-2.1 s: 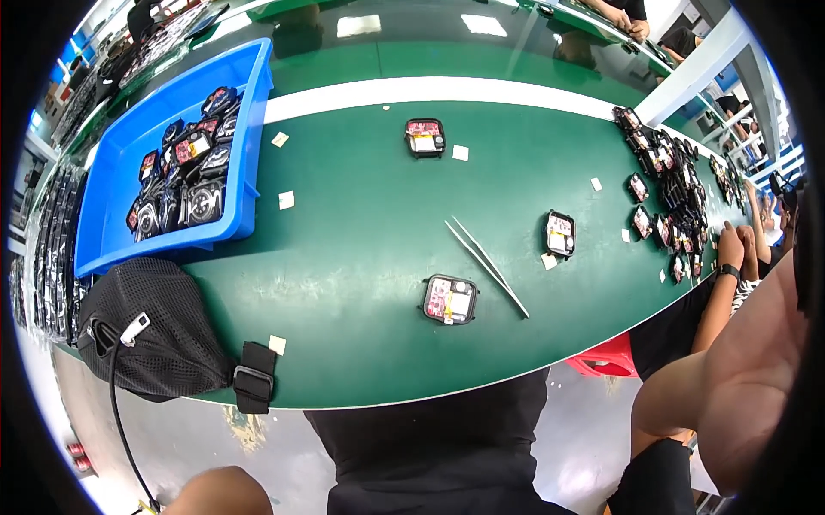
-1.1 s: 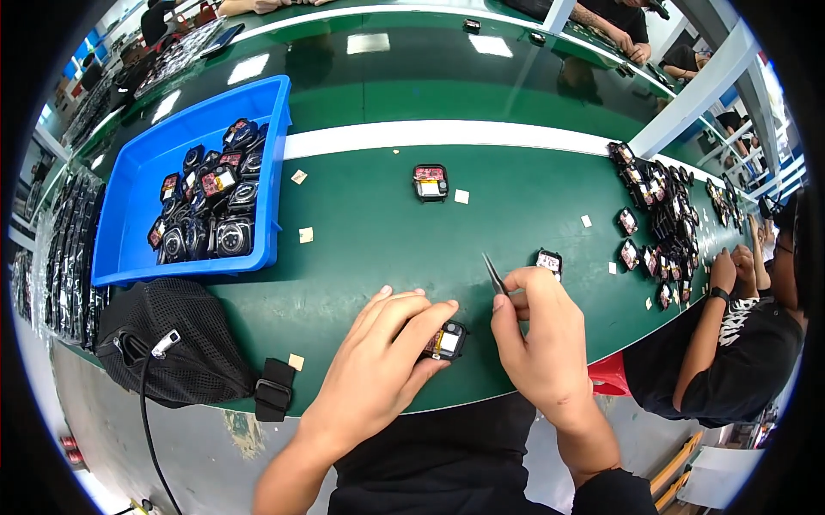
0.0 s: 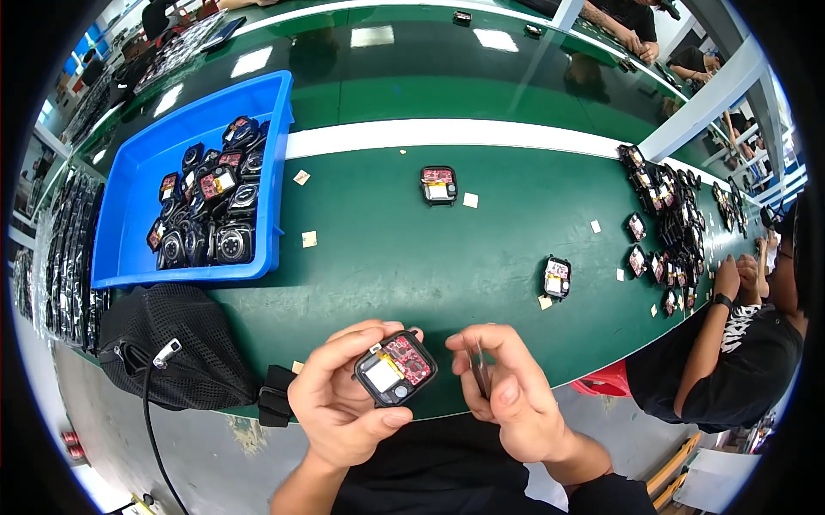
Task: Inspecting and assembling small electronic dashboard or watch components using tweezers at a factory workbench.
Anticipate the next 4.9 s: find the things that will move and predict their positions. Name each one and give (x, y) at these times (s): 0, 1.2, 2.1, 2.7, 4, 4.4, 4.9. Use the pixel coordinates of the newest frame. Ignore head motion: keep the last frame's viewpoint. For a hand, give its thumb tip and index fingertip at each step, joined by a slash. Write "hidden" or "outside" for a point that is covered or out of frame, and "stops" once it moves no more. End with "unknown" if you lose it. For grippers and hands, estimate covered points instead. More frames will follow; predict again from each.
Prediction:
metal tweezers: (482, 375) (453, 368) (455, 369) (454, 363) (453, 357) (528, 346) (532, 293)
black watch case with exposed circuit board: (396, 370) (422, 388) (421, 386) (412, 382) (220, 188) stops
left hand: (420, 429)/(370, 326) (421, 432)/(407, 353) (419, 424)/(408, 345) (415, 422)/(401, 343) (391, 327)/(385, 286) (521, 343)/(533, 311) (417, 312)/(439, 290)
right hand: (470, 382)/(453, 344) (462, 374)/(457, 364) (452, 371)/(460, 362) (458, 366)/(461, 357) unknown

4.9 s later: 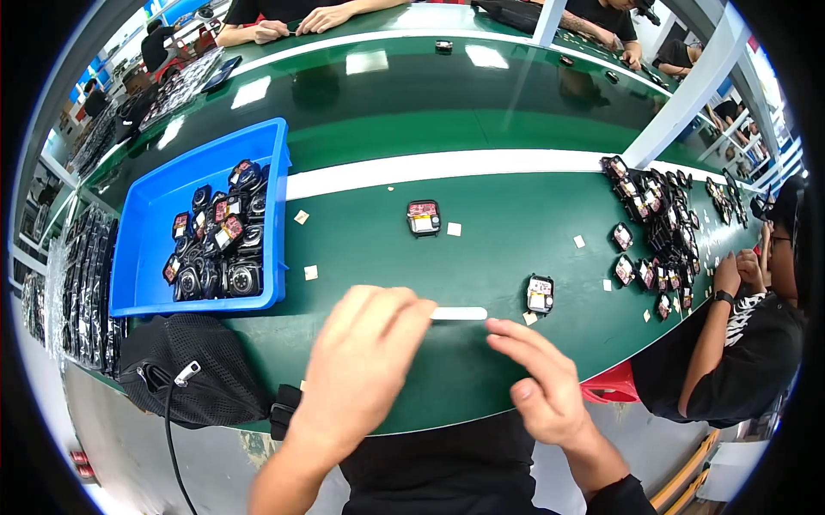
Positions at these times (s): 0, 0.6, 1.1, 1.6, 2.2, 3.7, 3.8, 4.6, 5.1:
metal tweezers: (438, 313) (267, 324) (265, 306) (339, 336) (379, 349) (404, 340) (404, 346) (470, 346) (515, 343)
left hand: (405, 333)/(423, 312) (286, 315)/(287, 297) (287, 315)/(289, 297) (355, 347)/(352, 318) (376, 363)/(376, 340) (382, 364)/(385, 342) (384, 366)/(389, 343) (418, 396)/(418, 379) (462, 413)/(428, 342)
right hand: (509, 385)/(498, 334) (376, 482)/(356, 423) (382, 464)/(373, 397) (511, 476)/(364, 454) unknown

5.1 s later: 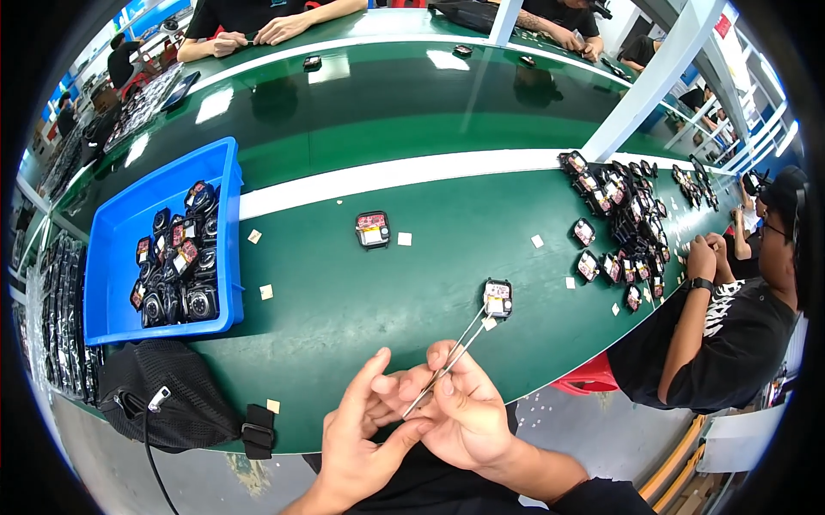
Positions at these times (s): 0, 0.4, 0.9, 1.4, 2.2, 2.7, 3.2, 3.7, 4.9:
metal tweezers: (445, 366) (551, 318) (514, 281) (444, 357) (395, 388) (395, 388) (402, 387) (398, 384) (383, 247)
black watch case with exposed circuit board: (498, 299) (498, 299) (497, 303) (406, 397) (350, 403) (353, 404) (357, 402) (354, 399) (184, 268)
left hand: (428, 423)/(387, 355) (313, 384)/(332, 404) (394, 402)/(390, 396) (421, 414)/(388, 379) (371, 435)/(332, 373) (375, 434)/(339, 374) (378, 431)/(342, 368) (374, 427)/(341, 365) (194, 288)/(178, 275)
right hand: (447, 381)/(427, 365) (528, 332)/(519, 324) (504, 298)/(516, 291) (419, 376)/(441, 380) (421, 387)/(388, 361) (408, 389)/(390, 368) (409, 391)/(395, 370) (410, 386)/(393, 368) (391, 263)/(385, 230)

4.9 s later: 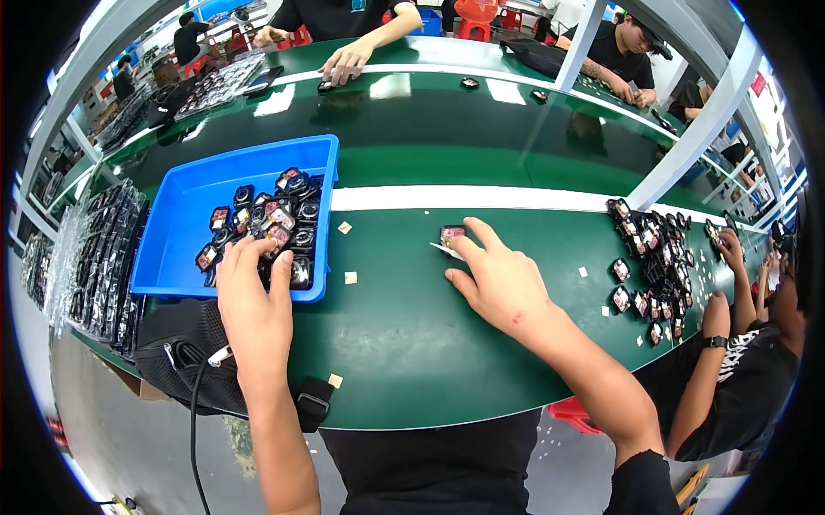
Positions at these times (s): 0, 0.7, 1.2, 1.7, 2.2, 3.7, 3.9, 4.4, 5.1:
metal tweezers: (456, 255) (477, 309) (473, 360) (465, 370) (467, 372) (524, 218) stops
black watch case with exposed circuit board: (454, 238) (464, 316) (438, 370) (426, 375) (428, 375) (269, 241) (250, 255) hidden hidden
left hand: (278, 260)/(264, 245) (435, 373)/(437, 348) (451, 398)/(430, 353) (437, 410)/(410, 348) (438, 406)/(414, 347) (271, 255)/(254, 239) (258, 260)/(248, 249) (483, 333)/(496, 301) (609, 336)/(633, 263)
right hand: (461, 270)/(459, 241) (463, 332)/(475, 300) (455, 381)/(453, 350) (466, 377)/(467, 354) (468, 377)/(468, 361) (534, 243)/(533, 215) (590, 243)/(607, 213) (645, 278)/(661, 250) (634, 315)/(667, 285)

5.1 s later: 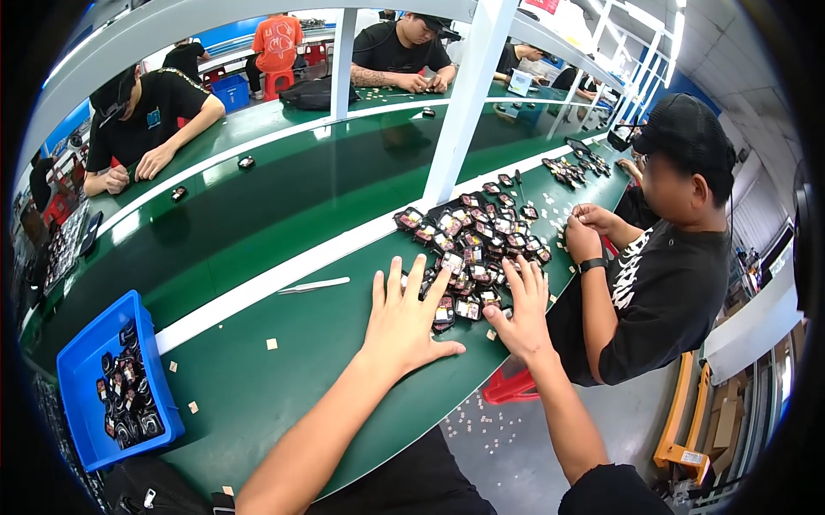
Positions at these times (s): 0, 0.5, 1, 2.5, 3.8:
bunch of black watch cases: (462, 291) (461, 286) (433, 315) (282, 407) (279, 404)
bunch of black watch cases: (438, 232) (438, 232) (438, 232) (426, 254) (393, 313)
left hand: (457, 347)/(445, 268) (457, 328)/(459, 268) (435, 358)/(433, 302) (315, 472)/(249, 422) (323, 465)/(273, 416)
right hand: (479, 310)/(504, 262) (458, 307)/(478, 260) (429, 342)/(437, 290) (381, 228)/(390, 192) (373, 285)/(370, 247)

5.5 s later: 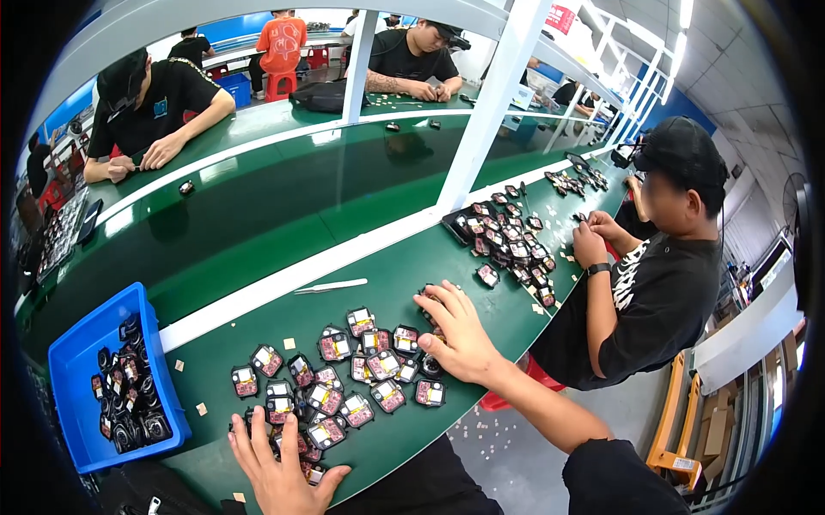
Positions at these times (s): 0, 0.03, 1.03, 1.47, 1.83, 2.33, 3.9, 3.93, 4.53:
metal tweezers: (331, 286) (331, 286) (331, 286) (331, 286) (331, 286) (330, 291) (330, 477) (330, 478) (308, 487)
bunch of black watch cases: (387, 350) (386, 351) (388, 339) (390, 344) (358, 363) stops
black watch case with exposed circuit board: hidden hidden (312, 475) (312, 475) (312, 475) (316, 480) (312, 506) (310, 506) (277, 507)
right hand: (415, 339)/(422, 298) (412, 343)/(419, 301) (376, 406)/(377, 336) (446, 309)/(469, 271) (384, 308)/(382, 277) (349, 290)/(347, 283) (331, 488)/(332, 506) (331, 489)/(329, 507) (341, 486)/(317, 473)

